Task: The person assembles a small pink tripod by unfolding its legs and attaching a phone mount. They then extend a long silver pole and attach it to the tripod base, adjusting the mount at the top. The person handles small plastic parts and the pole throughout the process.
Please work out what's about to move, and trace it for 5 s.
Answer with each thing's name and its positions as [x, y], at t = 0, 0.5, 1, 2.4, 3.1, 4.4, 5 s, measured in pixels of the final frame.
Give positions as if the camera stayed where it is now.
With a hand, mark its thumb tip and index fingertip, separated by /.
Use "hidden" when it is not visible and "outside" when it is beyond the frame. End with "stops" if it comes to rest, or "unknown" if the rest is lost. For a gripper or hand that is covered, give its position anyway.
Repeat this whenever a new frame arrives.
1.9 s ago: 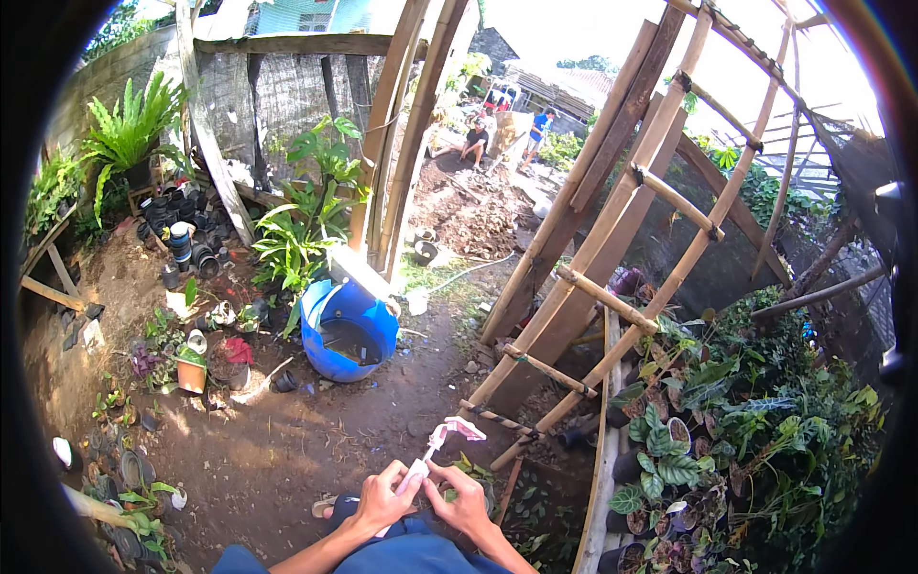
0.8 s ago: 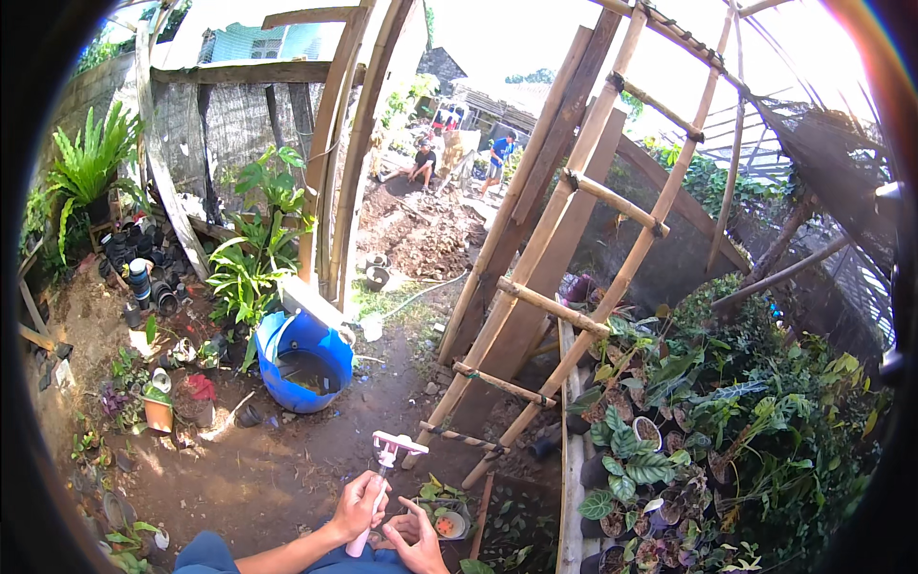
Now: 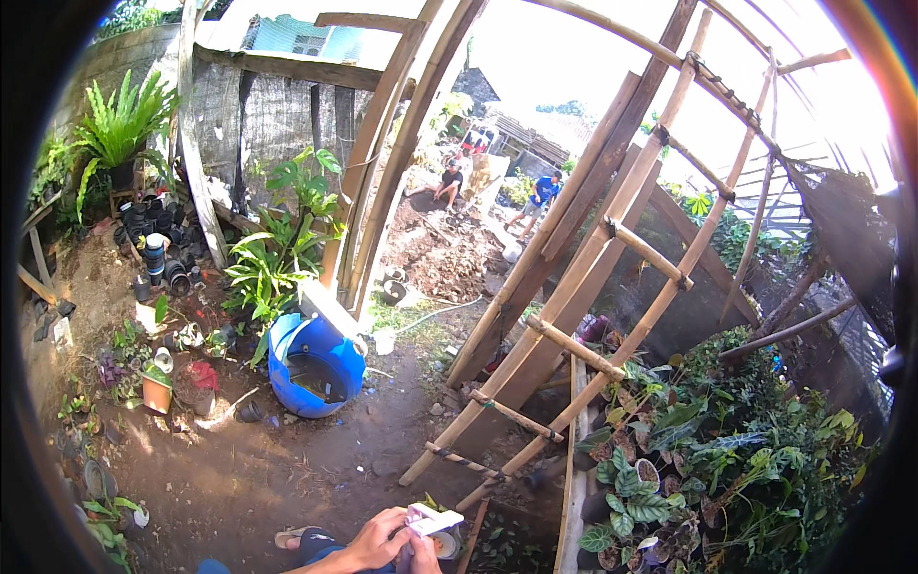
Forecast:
pink telescopic selfie stick: [417, 540] [344, 529] [343, 528] [363, 541] [373, 523] [392, 511] [402, 520]
left hand: [411, 532]/[416, 521] [344, 503]/[333, 477] [364, 515]/[361, 506] [369, 535]/[367, 521] [380, 486]/[368, 493] [384, 458]/[375, 467] [400, 483]/[413, 476]
right hand: [407, 533]/[388, 539] [345, 531]/[358, 548] [351, 540]/[353, 553] [357, 544]/[370, 563] [380, 528]/[382, 543] [393, 516]/[400, 530] [399, 525]/[411, 529]

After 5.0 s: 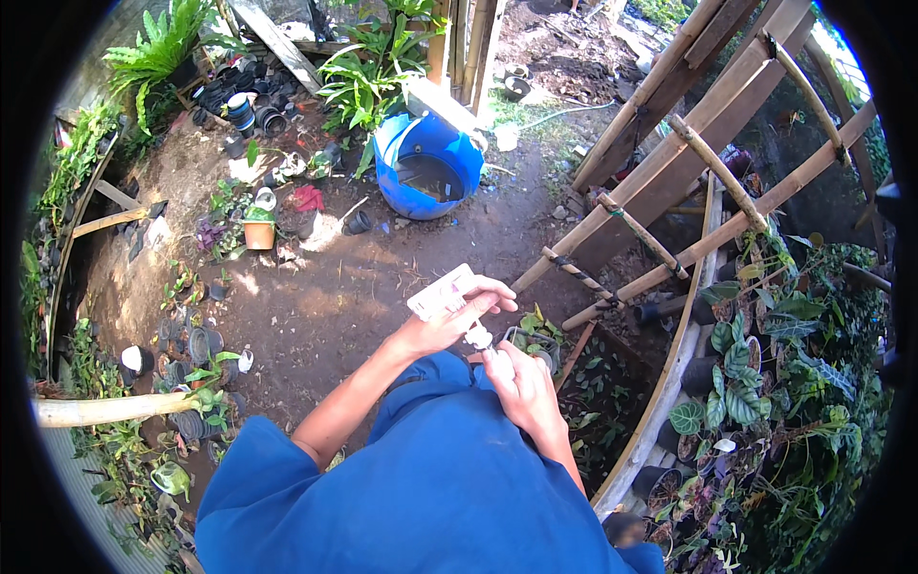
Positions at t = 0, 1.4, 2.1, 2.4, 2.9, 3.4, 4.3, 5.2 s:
pink telescopic selfie stick: [488, 352] [496, 344] [491, 363] [498, 367] [499, 362] [516, 372] [420, 326] [310, 269]
left hand: [494, 302]/[511, 294] [487, 306]/[497, 284] [490, 318]/[500, 297] [492, 320]/[506, 308] [488, 317]/[503, 284] [487, 309]/[509, 300] [357, 224]/[398, 213] [220, 158]/[224, 149]
right hand: [484, 358]/[498, 362] [496, 343]/[481, 350] [493, 354]/[476, 364] [505, 357]/[480, 369] [514, 349]/[481, 365] [542, 346]/[499, 388] [490, 377]/[458, 437] [387, 328]/[374, 383]

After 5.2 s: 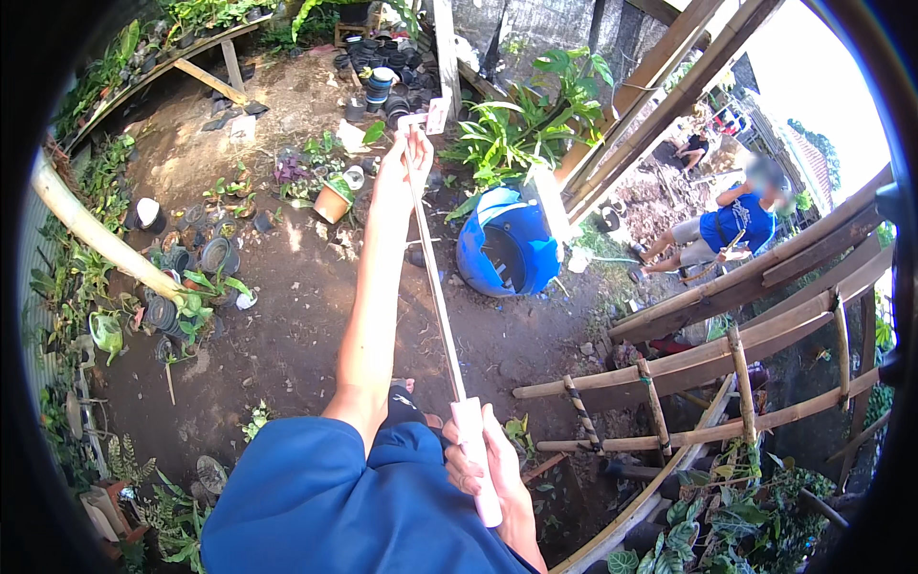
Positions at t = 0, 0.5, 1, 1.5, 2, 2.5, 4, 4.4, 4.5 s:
pink telescopic selfie stick: [442, 309] [392, 261] [385, 256] [419, 274] [494, 328] [581, 323] [555, 255] [516, 269] [509, 269]
left hand: [397, 137]/[405, 131] [359, 119]/[373, 124] [340, 118]/[352, 122] [376, 137]/[391, 140] [451, 235]/[458, 250] [571, 316]/[575, 323] [514, 212]/[508, 211] [466, 184]/[466, 193] [452, 184]/[450, 195]
right hand: [492, 401]/[456, 439] [422, 352]/[412, 376] [417, 327]/[422, 336] [465, 367]/[470, 371] [538, 389]/[528, 402] [602, 378]/[592, 394] [580, 313]/[581, 325] [562, 319]/[563, 326] [559, 318]/[562, 324]

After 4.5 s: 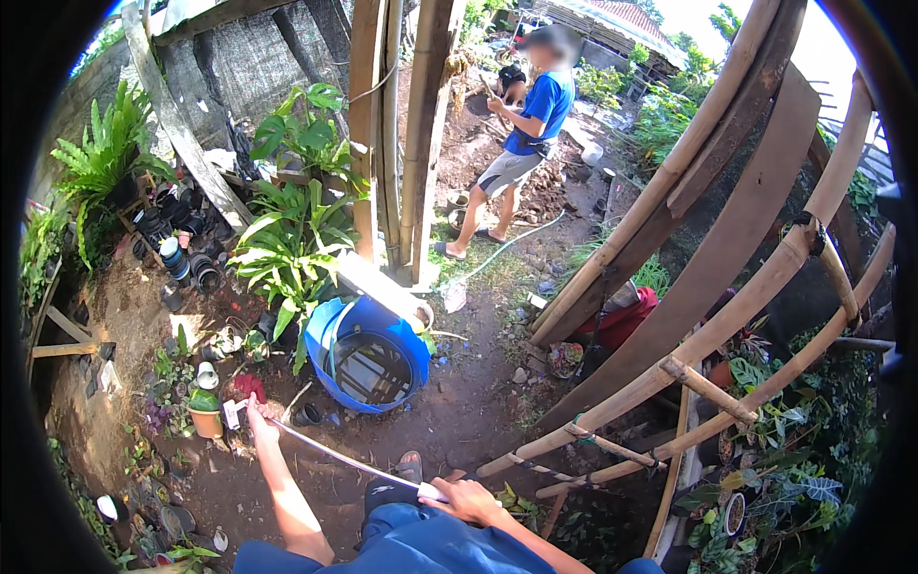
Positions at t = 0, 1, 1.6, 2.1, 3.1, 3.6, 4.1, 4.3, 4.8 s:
pink telescopic selfie stick: [349, 461] [341, 460] [347, 440] [338, 447] [327, 434] [327, 435] [319, 446] [304, 444] [295, 458]
left hand: [248, 390]/[255, 403] [235, 385]/[243, 404] [210, 375]/[219, 394] [213, 350]/[213, 376] [213, 323]/[219, 333] [232, 325]/[232, 349] [216, 350]/[222, 375] [203, 344]/[206, 368] [197, 323]/[201, 342]
right hand: [425, 502]/[438, 488] [427, 501]/[435, 502] [446, 474]/[450, 455] [428, 499]/[444, 486] [439, 484]/[447, 506] [418, 498]/[442, 508] [414, 501]/[434, 509] [405, 504]/[429, 514] [398, 534]/[399, 542]

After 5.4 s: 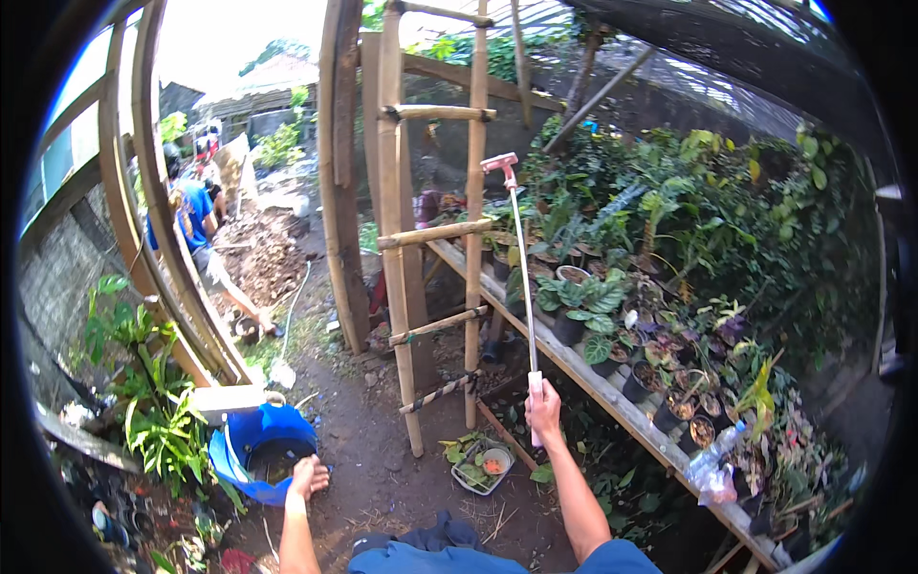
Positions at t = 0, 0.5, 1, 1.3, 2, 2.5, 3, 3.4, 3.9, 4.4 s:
pink telescopic selfie stick: [526, 294] [765, 205] [827, 160] [834, 147] [750, 93] [277, 256] [316, 319] [356, 310] [348, 311] [341, 260]
small remote body with circuit board: hidden hidden hidden hidden hidden [326, 434] [361, 420] [398, 380] [374, 349] [355, 331]
left hand: [315, 456]/[319, 461] [355, 520]/[355, 524] [356, 546]/[357, 547] [356, 561]/[359, 561] [321, 560]/[324, 561] [352, 553]/[355, 548] [334, 410]/[329, 387] [388, 375]/[386, 368] [365, 342]/[367, 344] [348, 326]/[352, 324]
right hand: [533, 382]/[531, 392] [751, 241]/[731, 251] [808, 226]/[790, 226] [816, 226]/[796, 224] [721, 225]/[698, 199] [316, 446]/[303, 417] [357, 426]/[350, 427] [399, 386]/[401, 395] [391, 370]/[394, 385] [365, 334]/[369, 336]

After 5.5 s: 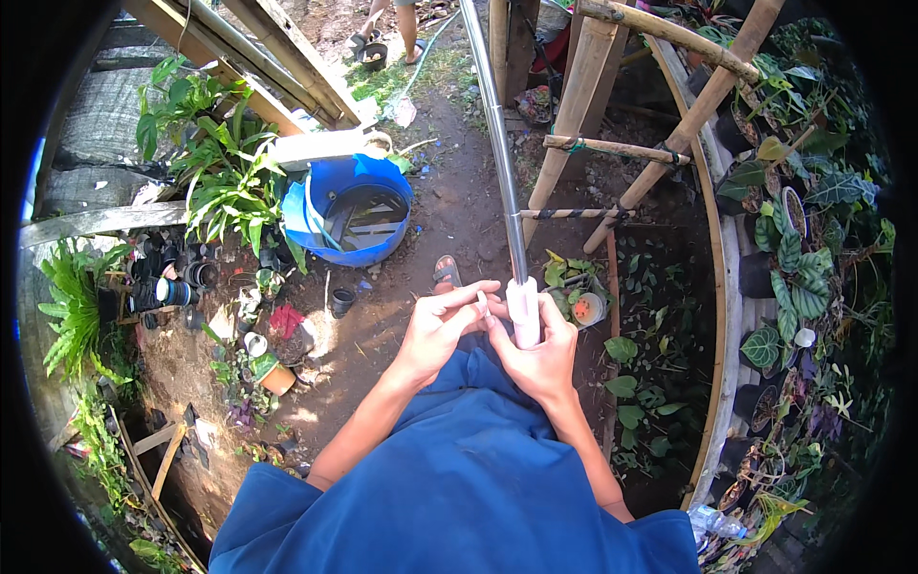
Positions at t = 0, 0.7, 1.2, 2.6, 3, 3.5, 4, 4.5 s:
pink telescopic selfie stick: [502, 158] [465, 124] [356, 126] [329, 105] [388, 54] [626, 204] [740, 437] [784, 369]
small remote body with circuit board: [483, 303] [408, 314] [363, 317] [366, 274] [366, 269] [487, 305] [646, 424] [719, 394]
small pink remote cover: hidden hidden hidden [367, 283] [369, 289] [397, 297] [481, 319] [620, 399]
left hand: [480, 302]/[494, 284] [403, 316]/[418, 294] [350, 318]/[375, 296] [361, 279]/[378, 254] [363, 287]/[377, 263] [394, 295]/[412, 274] [480, 318]/[500, 303] [623, 402]/[633, 390]
right hand: [492, 322]/[510, 297] [418, 325]/[442, 301] [371, 321]/[383, 305] [376, 281]/[385, 273] [381, 269]/[395, 258] [503, 315]/[526, 316] [650, 436]/[651, 445] [724, 402]/[724, 408]

